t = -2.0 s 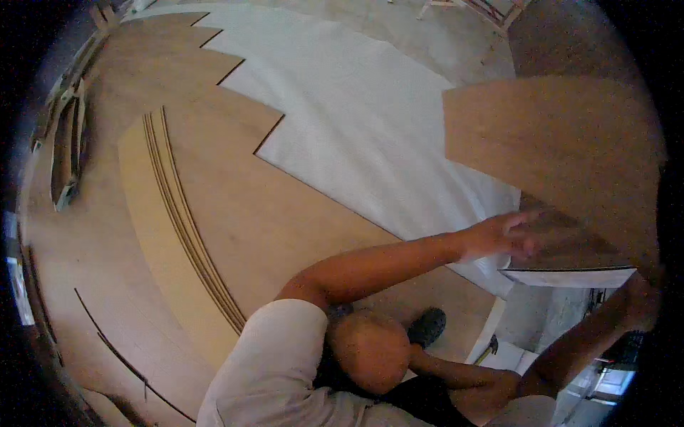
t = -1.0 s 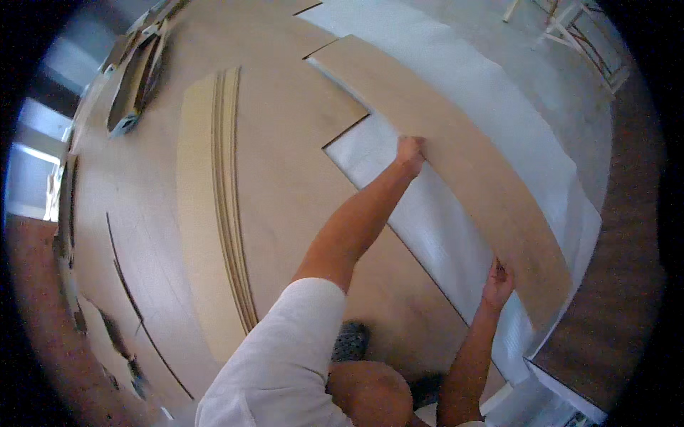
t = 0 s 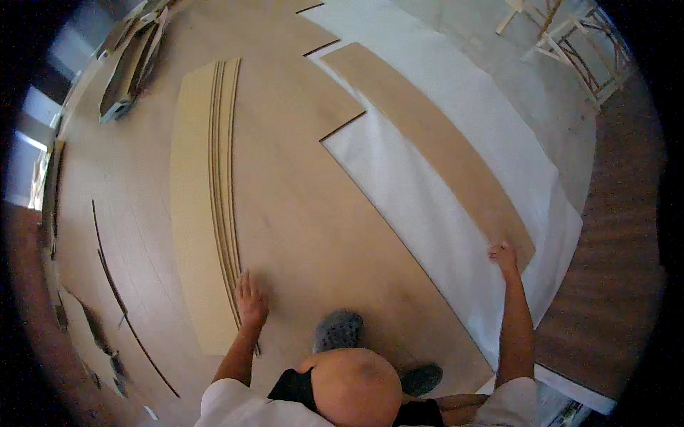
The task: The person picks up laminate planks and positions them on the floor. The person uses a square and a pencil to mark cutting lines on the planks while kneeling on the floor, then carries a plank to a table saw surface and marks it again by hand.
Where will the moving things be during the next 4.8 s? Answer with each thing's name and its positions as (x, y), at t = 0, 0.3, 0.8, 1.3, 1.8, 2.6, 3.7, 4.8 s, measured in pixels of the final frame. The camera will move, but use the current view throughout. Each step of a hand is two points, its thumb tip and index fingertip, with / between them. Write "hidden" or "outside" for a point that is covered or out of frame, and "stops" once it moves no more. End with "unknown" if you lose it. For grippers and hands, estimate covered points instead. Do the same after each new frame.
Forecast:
long oak laminate plank: (449, 149) (448, 107) stops
long oak laminate plank: (120, 333) (120, 333) (120, 333) (120, 333) (120, 333) (120, 333) (139, 309) (163, 298)
left hand: (267, 277)/(261, 259) (315, 238)/(309, 221) (312, 234)/(307, 217) (305, 233)/(303, 221) (246, 280)/(242, 273) (226, 284)/(213, 281) (200, 344)/(187, 349) (228, 349)/(218, 353)
right hand: (495, 232)/(494, 233) (493, 273)/(495, 269) (484, 357)/(485, 353) (456, 304)/(459, 296) (378, 252)/(379, 251) (428, 301)/(430, 294) (382, 286)/(383, 278) (239, 326)/(235, 315)

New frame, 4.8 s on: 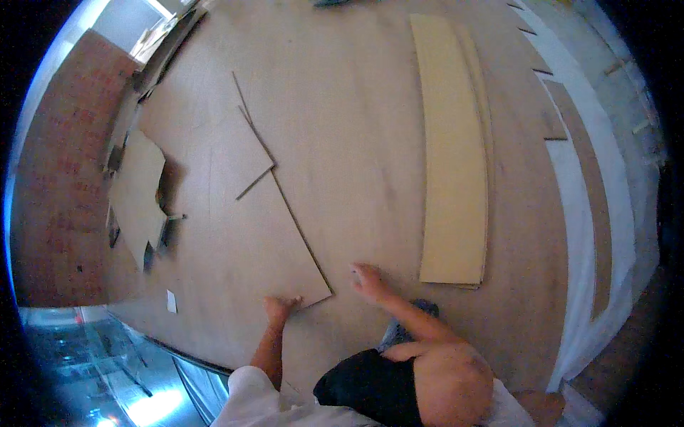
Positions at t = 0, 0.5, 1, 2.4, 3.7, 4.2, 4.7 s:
long oak laminate plank: (262, 219) (287, 288) (407, 260) (531, 354) (561, 345) (530, 255) (514, 285)
oak laminate plank piece: (230, 133) (230, 133) (230, 133) (246, 303) hidden hidden hidden
left hand: (296, 304)/(277, 303) (349, 320)/(342, 319) (346, 292)/(357, 293) (249, 330)/(246, 332) (491, 170)/(488, 164) (518, 184)/(511, 178) (483, 191)/(476, 193)
right hand: (347, 288)/(346, 273) (328, 291)/(330, 282) (426, 270)/(427, 274) (535, 311)/(527, 310) (532, 387)/(528, 384) outside outside

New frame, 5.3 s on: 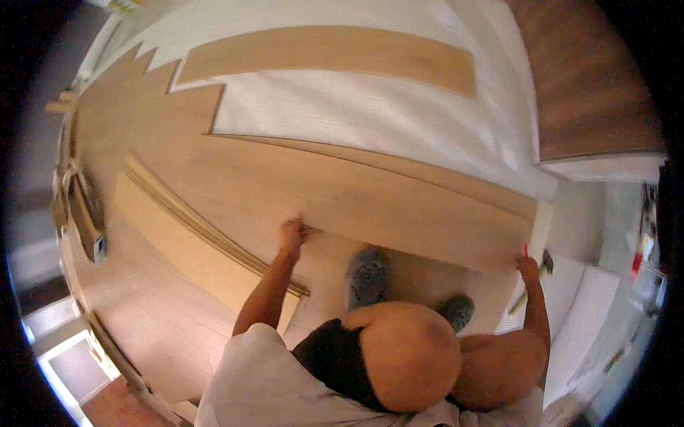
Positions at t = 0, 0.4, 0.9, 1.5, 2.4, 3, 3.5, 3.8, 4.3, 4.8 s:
long oak laminate plank: (358, 201) (372, 212) (373, 174) (369, 167) (365, 182) (379, 173) (372, 175) (385, 181) (385, 176) (384, 172)
red pencil: (526, 253) (529, 255) (542, 223) (537, 221) (521, 260) (527, 261) (527, 259) (522, 241) (517, 288) (447, 402)
left hand: (294, 215)/(297, 224) (296, 222)/(299, 230) (333, 184)/(335, 190) (327, 181)/(329, 187) (312, 200)/(313, 203) (330, 197)/(331, 203) (327, 196)/(330, 200) (313, 203)/(314, 208) (309, 198)/(314, 201) (336, 190)/(324, 191)
right hand: (515, 254)/(513, 253) (516, 250)/(512, 253) (531, 227)/(535, 225) (527, 220)/(525, 221) (511, 265)/(521, 257) (516, 260)/(530, 255) (519, 258)/(525, 261) (514, 243)/(510, 245) (513, 288)/(511, 291) (443, 388)/(438, 395)

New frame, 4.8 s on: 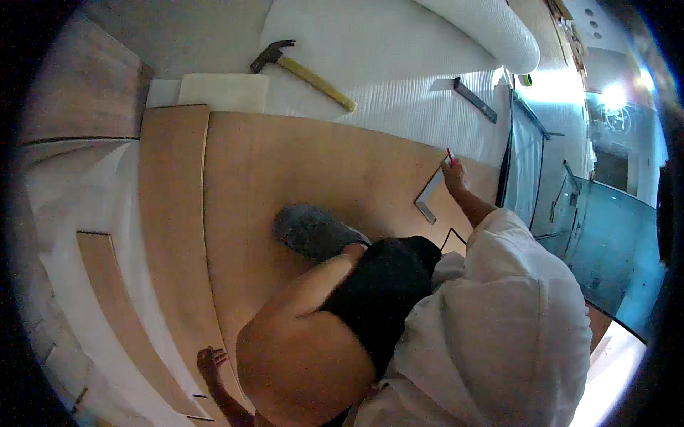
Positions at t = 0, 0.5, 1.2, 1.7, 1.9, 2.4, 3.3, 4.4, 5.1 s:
red pencil: (450, 158) (349, 164) (270, 133) (173, 141) (197, 135) (189, 138) (172, 111) (166, 131) (180, 130)
metal try square: (429, 188) (347, 170) (255, 143) (150, 153) (159, 151) (157, 152) (167, 150) stops
left hand: (204, 351)/(209, 352) (223, 227)/(217, 229) (259, 166)/(234, 166) (143, 169)/(132, 166) (142, 168)/(132, 163) (140, 170)/(130, 163) (148, 154)/(134, 164) stops
right hand: (429, 161)/(438, 165) (354, 177)/(354, 160) (267, 144)/(267, 126) (176, 149)/(181, 138) (198, 146)/(202, 137) (191, 143)/(196, 136) (162, 117)/(170, 118) (154, 138)/(151, 136) (168, 137)/(171, 135)

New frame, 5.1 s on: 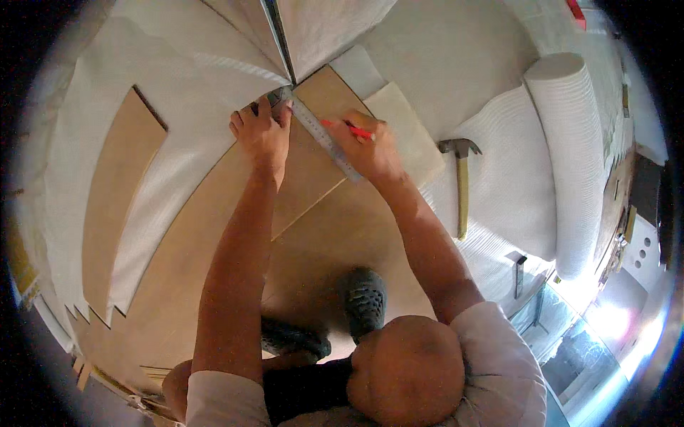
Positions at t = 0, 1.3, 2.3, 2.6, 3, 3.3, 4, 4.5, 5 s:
long oak laminate plank: (216, 205) (216, 205) (216, 205) (216, 205) (216, 205) (224, 213) (222, 239) (207, 284) (216, 318)
red pencil: (351, 129) (338, 131) (389, 243) (390, 222) (442, 178) (444, 182) (402, 206) (400, 206) (373, 179)
metal try square: (315, 127) (312, 123) (347, 193) (393, 195) (423, 187) (442, 171) (408, 184) (396, 175) (365, 149)
left hand: (286, 103)/(264, 96) (291, 104)/(267, 94) (299, 184)/(290, 179) (363, 233)/(356, 233) (252, 258)/(259, 258) (220, 235)/(201, 225) (201, 256)/(175, 231) (185, 287)/(165, 267) (228, 251)/(211, 239)
right hand: (334, 122)/(337, 122) (329, 121)/(326, 115) (376, 241)/(384, 229) (378, 220)/(383, 217) (418, 194)/(417, 191) (425, 175)/(427, 182) (394, 212)/(411, 210) (392, 208)/(411, 190) (379, 182)/(380, 144)

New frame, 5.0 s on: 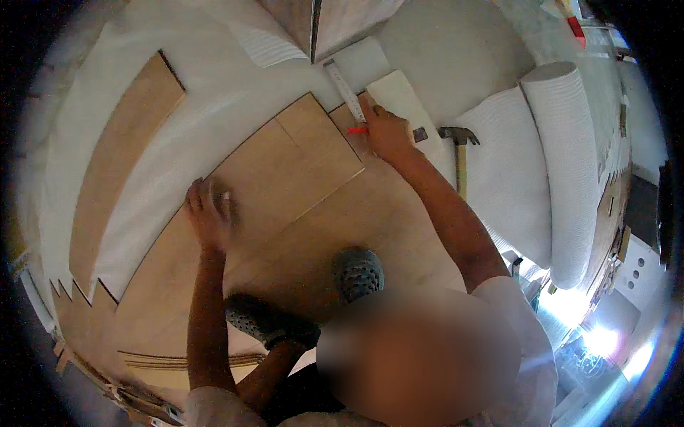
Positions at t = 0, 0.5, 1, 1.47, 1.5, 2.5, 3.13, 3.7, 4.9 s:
long oak laminate plank: (203, 248) (206, 220) stops
red pencil: (360, 130) (365, 119) (366, 121) (364, 122) (364, 122) (363, 128) (366, 131) (364, 126) (384, 180)
metal try square: (353, 104) (351, 99) (350, 100) (348, 99) (347, 99) (345, 102) (348, 103) (347, 102) (361, 147)
left hand: (224, 196)/(210, 180) (280, 216)/(274, 198) (280, 217)/(274, 199) (278, 218)/(272, 199) (278, 218)/(272, 199) (299, 89)/(301, 71) (310, 83)/(314, 68) (307, 82)/(315, 66) (311, 179)/(321, 166)
right hand: (366, 133)/(366, 99) (360, 124)/(371, 104) (362, 124)/(376, 112) (361, 123)/(374, 111) (361, 123)/(374, 111) (366, 128)/(373, 111) (366, 133)/(375, 115) (366, 128)/(376, 113) (377, 176)/(386, 162)

